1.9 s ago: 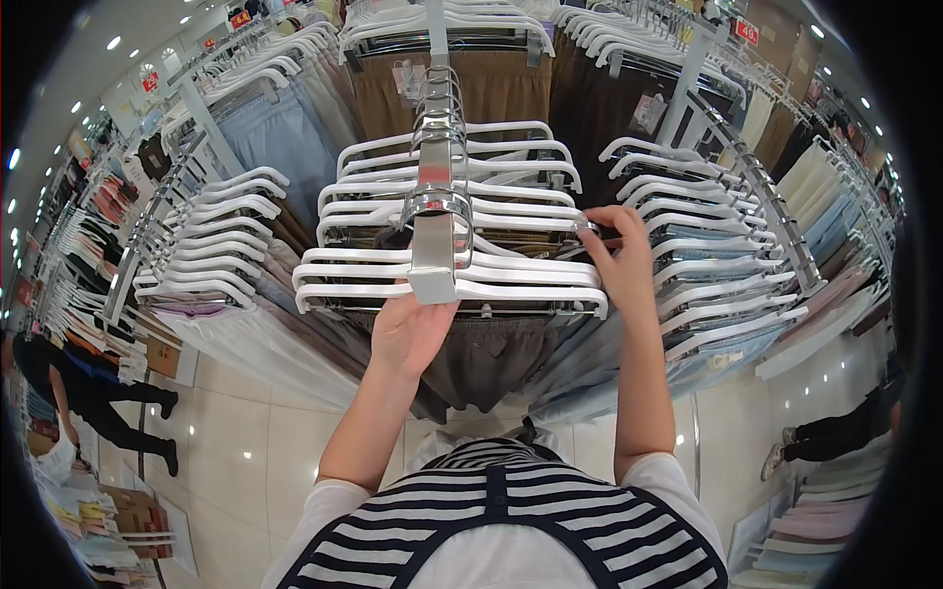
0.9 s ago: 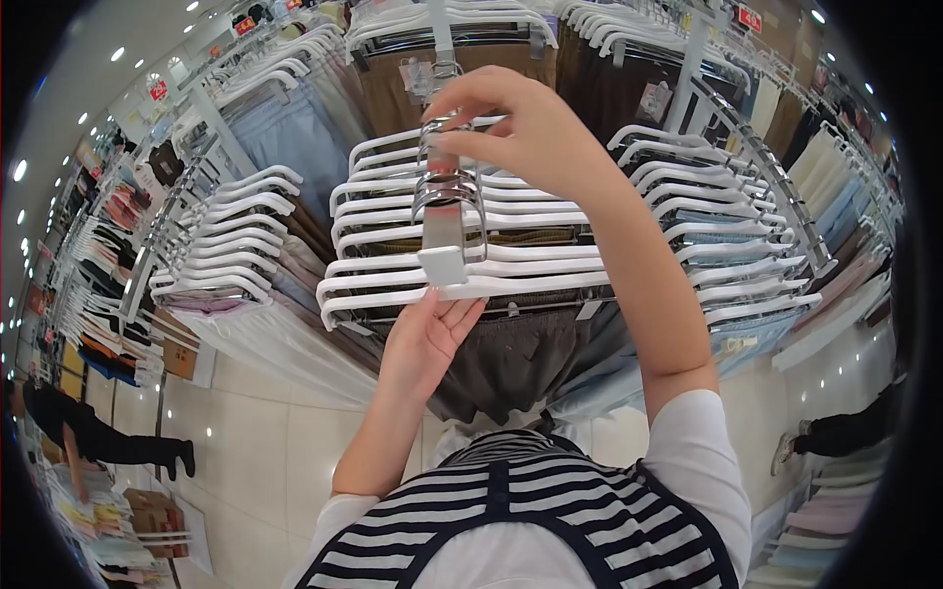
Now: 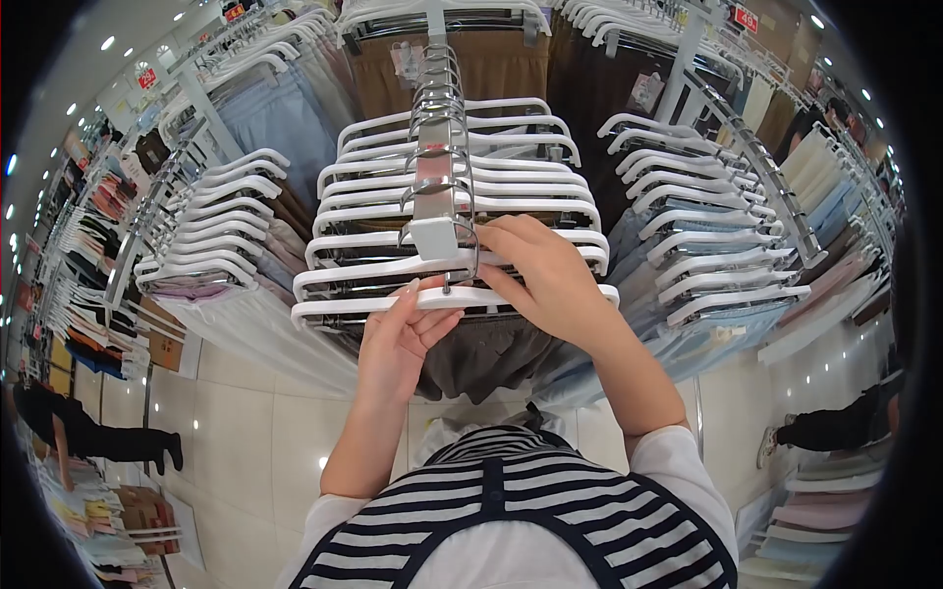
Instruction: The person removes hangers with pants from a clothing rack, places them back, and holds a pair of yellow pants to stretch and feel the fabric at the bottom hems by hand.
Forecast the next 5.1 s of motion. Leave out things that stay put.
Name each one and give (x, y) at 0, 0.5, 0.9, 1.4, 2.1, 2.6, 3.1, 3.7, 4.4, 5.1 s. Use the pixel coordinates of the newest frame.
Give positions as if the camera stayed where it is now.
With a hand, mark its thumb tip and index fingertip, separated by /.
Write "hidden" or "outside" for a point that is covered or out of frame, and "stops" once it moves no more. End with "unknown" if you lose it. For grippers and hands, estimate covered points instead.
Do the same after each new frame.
grey-brown pants on white hanger: (469, 339) (478, 337) (465, 331) (465, 331) (465, 331) (465, 331) (465, 331) (465, 331) (465, 331) (444, 348)
bunch of dark grey pants on white hangers: (435, 262) (446, 263) (464, 249) stops
left hand: (405, 292)/(436, 281) (427, 320)/(470, 319) (473, 477)/(473, 490) (454, 511)/(446, 535) outside outside outside/(536, 586) (391, 437)/(335, 398) (399, 389)/(399, 383) (342, 445)/(348, 439)
right hand: (486, 271)/(482, 237) (497, 277)/(488, 244) (448, 472)/(427, 460) (431, 519)/(429, 514) outside outside outside/(479, 569) (451, 491)/(495, 461) (512, 409)/(517, 372) (487, 329)/(477, 293)

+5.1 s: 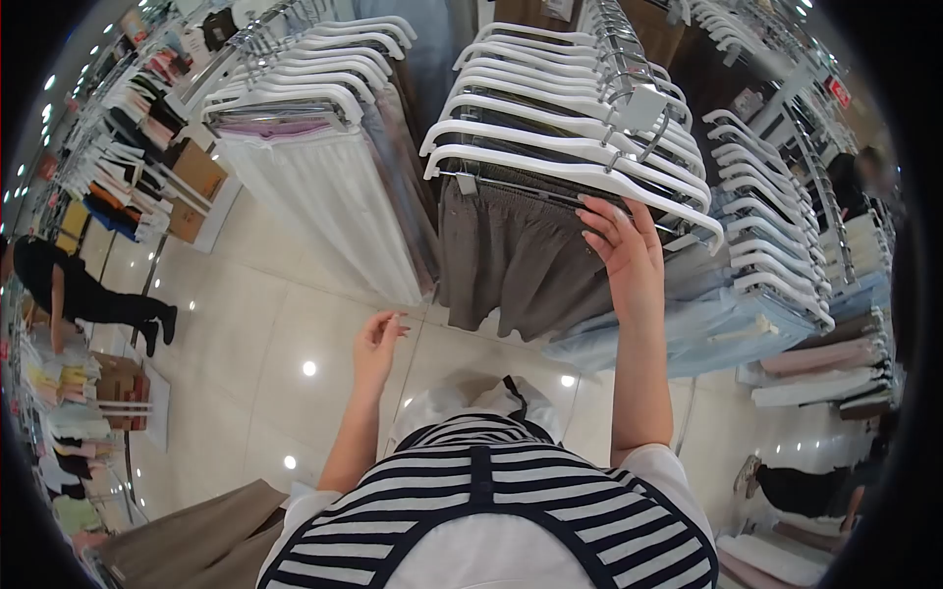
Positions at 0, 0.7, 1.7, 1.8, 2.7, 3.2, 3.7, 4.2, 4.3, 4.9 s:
grey-brown pants on white hanger: (538, 243) (538, 255) (548, 316) (553, 318) (539, 240) (549, 243) stops
white pants on white hanger: (324, 199) (324, 199) (324, 199) (324, 199) (324, 199) (324, 199) (324, 199) (324, 199) (325, 176) (292, 203)
left hand: (395, 320)/(401, 316) (374, 310)/(383, 310) (492, 320)/(499, 302) (494, 320)/(503, 310) (478, 215)/(480, 216) (466, 268)/(464, 261) (284, 146)/(270, 133) (272, 69)/(265, 71) (267, 69)/(265, 69) (230, 103)/(237, 96)
right hand: (622, 217)/(615, 186) (662, 211)/(623, 206) (678, 289)/(647, 287) (672, 294)/(644, 276) (622, 205)/(594, 199) (609, 267)/(651, 257) (609, 317)/(604, 319) (573, 346)/(569, 344) (559, 355)/(556, 352) (548, 358)/(547, 356)

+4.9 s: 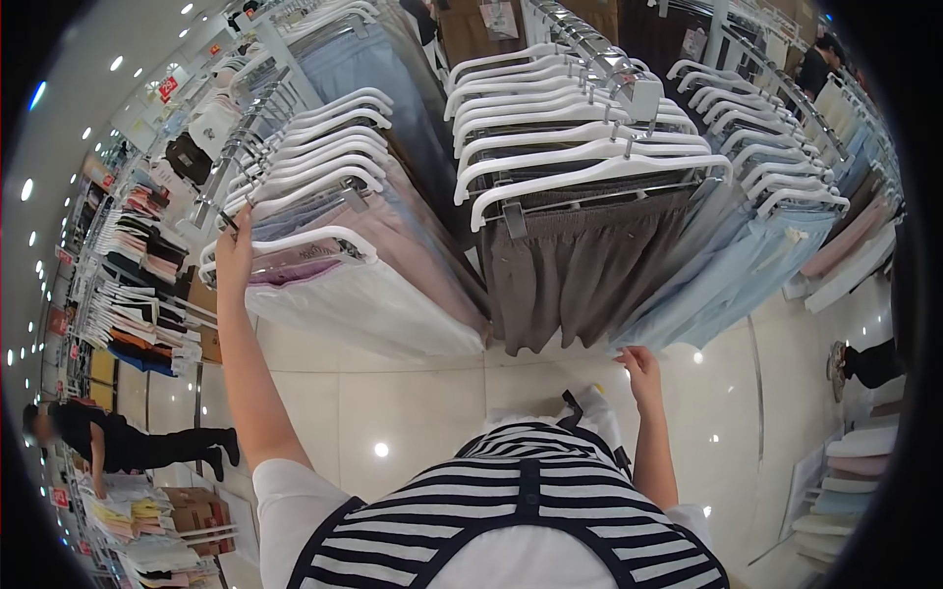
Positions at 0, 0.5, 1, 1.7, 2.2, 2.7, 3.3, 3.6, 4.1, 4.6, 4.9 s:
grey-brown pants on white hanger: (582, 247) (582, 247) (582, 247) (582, 247) (582, 247) (582, 247) (582, 247) (582, 247) (587, 263) (631, 221) (638, 213)
white pants on white hanger: (332, 297) (344, 294) (352, 304) (340, 274) stops
left hand: (243, 216)/(245, 208) (261, 207)/(253, 186) (251, 227)/(255, 210) (368, 295)/(322, 289) (687, 321)/(677, 282) (723, 300)/(706, 250) (707, 280)/(713, 264) (670, 282)/(677, 266) (575, 298)/(578, 281) (634, 260)/(635, 242) (617, 192)/(598, 147)
right hand: (626, 353)/(623, 352) (614, 341)/(612, 340) (603, 351)/(604, 350) (659, 338)/(660, 334) (738, 329)/(742, 316) (713, 359)/(709, 348) (691, 324)/(698, 304) (680, 289)/(686, 269) (637, 270)/(633, 254) (693, 231)/(700, 209) (709, 217)/(709, 197)

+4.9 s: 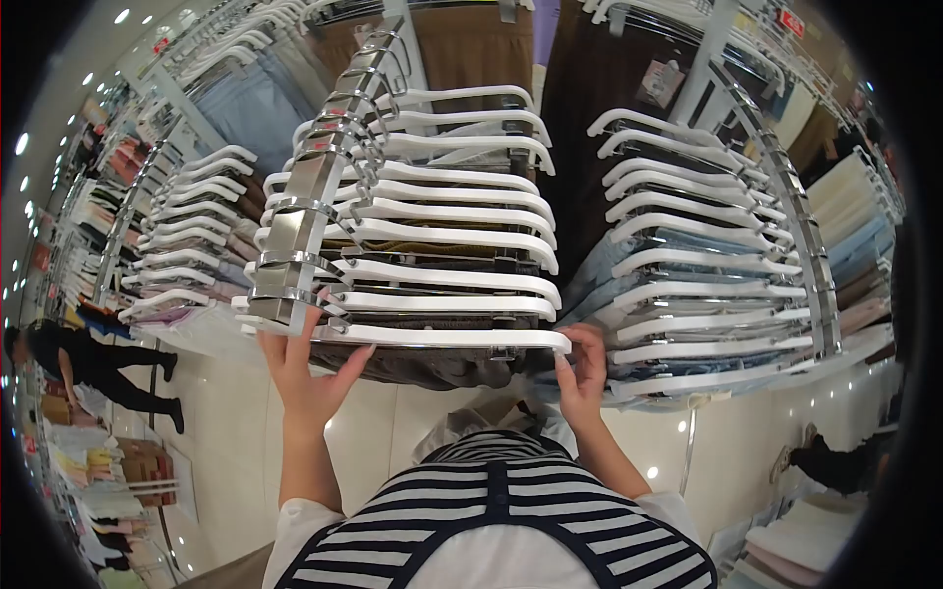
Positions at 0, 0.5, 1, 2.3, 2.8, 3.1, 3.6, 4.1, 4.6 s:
grey-brown pants on white hanger: (420, 356) (430, 355) (425, 352) (365, 416) (349, 411) (341, 407) (324, 439) (310, 445) (280, 443)
bunch of dark grey pants on white hangers: (413, 294) (413, 294) (419, 291) (390, 381) (370, 374) (359, 367) (362, 393) (331, 411) (296, 416)
black pants on white hanger: (420, 239) (420, 239) (420, 239) (391, 292) (366, 322) (347, 327) (329, 375) (305, 395) (270, 399)
bunch of mustard yellow pants on white hangers: (420, 209) (420, 209) (420, 209) (420, 209) (420, 209) (420, 209) (420, 209) (382, 271) (366, 277)
left hand: (366, 346)/(322, 307) (360, 351)/(355, 320) (286, 324)/(345, 255) (274, 386)/(334, 309) (244, 391)/(304, 308) (230, 396)/(277, 301) (238, 431)/(283, 321) (217, 440)/(249, 361) (204, 447)/(225, 374)
right hand: (557, 360)/(567, 335) (557, 356)/(561, 337) (562, 350)/(564, 338) (448, 287)/(447, 268) (436, 339)/(426, 313) (430, 354)/(417, 331) (415, 389)/(395, 353) (410, 227)/(405, 198) (420, 220)/(402, 194)

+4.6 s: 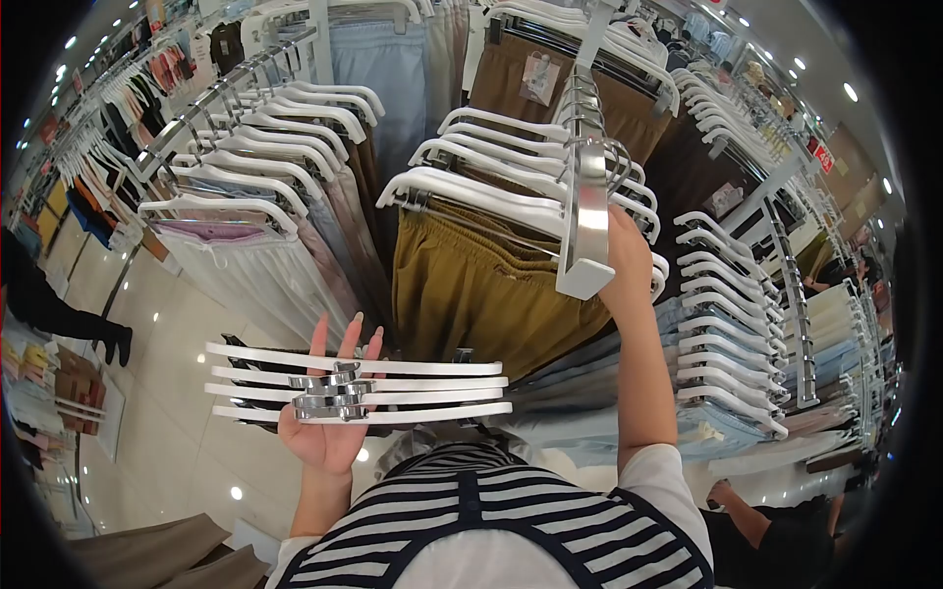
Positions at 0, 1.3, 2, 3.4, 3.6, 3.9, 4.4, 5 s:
grey-brown pants on white hanger: (365, 418) hidden hidden (502, 350) (495, 340) (483, 309) (495, 271) (539, 240)
bunch of dark grey pants on white hangers: (365, 392) hidden hidden (538, 298) (539, 270) (551, 208) stops
black pants on white hanger: (361, 365) hidden hidden (554, 278) (549, 257) (560, 193) stops
bunch of mustard yellow pants on white hangers: (501, 272) (519, 300) (550, 406) (600, 524) (589, 514) (589, 508) (582, 440) (502, 332)
right hand: (592, 244)/(592, 219) (595, 277)/(603, 255) (631, 425)/(640, 404) (647, 557)/(660, 546) (644, 555)/(658, 538) (646, 543)/(659, 524) (666, 475)/(682, 445) (590, 319)/(596, 288)

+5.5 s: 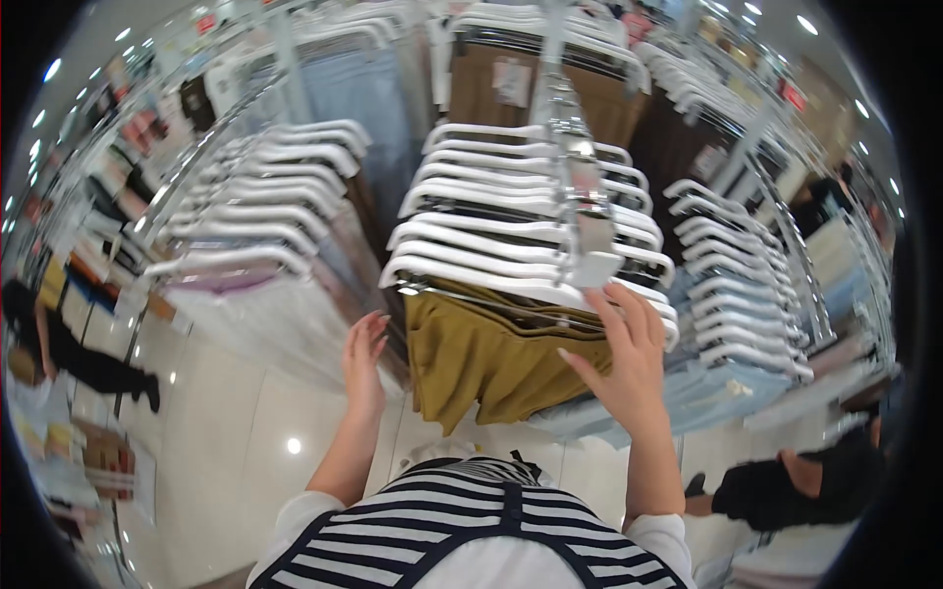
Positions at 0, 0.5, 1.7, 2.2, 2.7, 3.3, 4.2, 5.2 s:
bunch of mustard yellow pants on white hangers: (508, 331) (508, 331) (508, 331) (508, 331) (508, 331) (508, 331) (508, 331) (529, 363)
left hand: (357, 327)/(372, 316) (313, 451)/(326, 439) (478, 540)/(496, 477) (436, 456)/(432, 413) (426, 410)/(407, 376) (439, 489)/(435, 489) (458, 425)/(458, 406) (577, 403)/(567, 360)
right hand: (579, 354)/(595, 298) (559, 415)/(584, 385) (448, 547)/(420, 500) (448, 463)/(431, 418) (546, 476)/(561, 458) (493, 511)/(507, 502) (652, 385)/(695, 355) (629, 311)/(619, 313)

